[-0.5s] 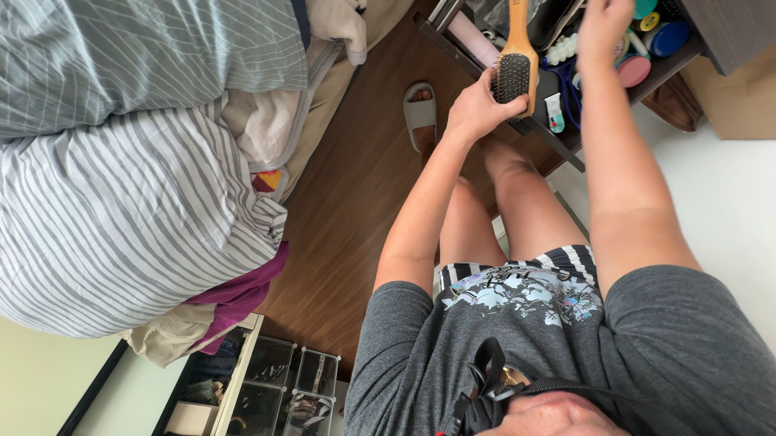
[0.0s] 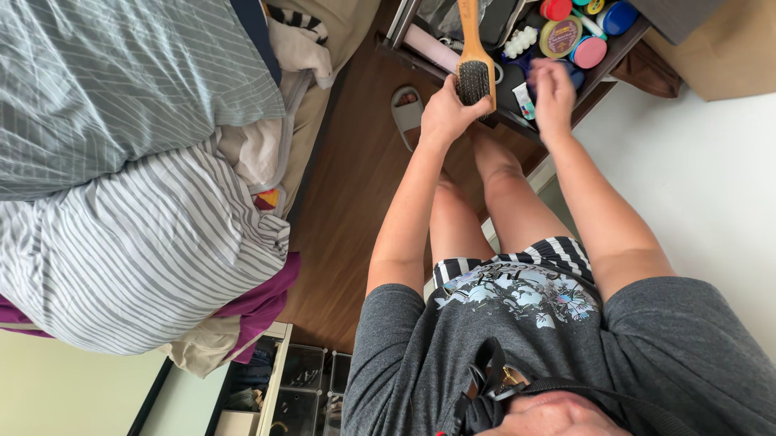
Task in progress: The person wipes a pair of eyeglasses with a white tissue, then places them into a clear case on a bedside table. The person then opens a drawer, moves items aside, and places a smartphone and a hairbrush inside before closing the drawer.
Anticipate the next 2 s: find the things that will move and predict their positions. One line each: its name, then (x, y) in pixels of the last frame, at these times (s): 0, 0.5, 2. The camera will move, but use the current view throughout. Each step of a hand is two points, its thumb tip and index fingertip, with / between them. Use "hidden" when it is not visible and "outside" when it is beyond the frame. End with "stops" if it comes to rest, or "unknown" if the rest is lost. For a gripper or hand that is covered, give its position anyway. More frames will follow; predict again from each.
wooden hairbrush: (474, 61) (513, 61) hidden
dark wooden drawer: (509, 58) (489, 50) (522, 4)
left hand: (491, 103)/(460, 79) (482, 101)/(465, 104) (491, 5)/(492, 25)
right hand: (541, 62)/(536, 54) (503, 74)/(513, 43) (627, 34)/(627, 26)

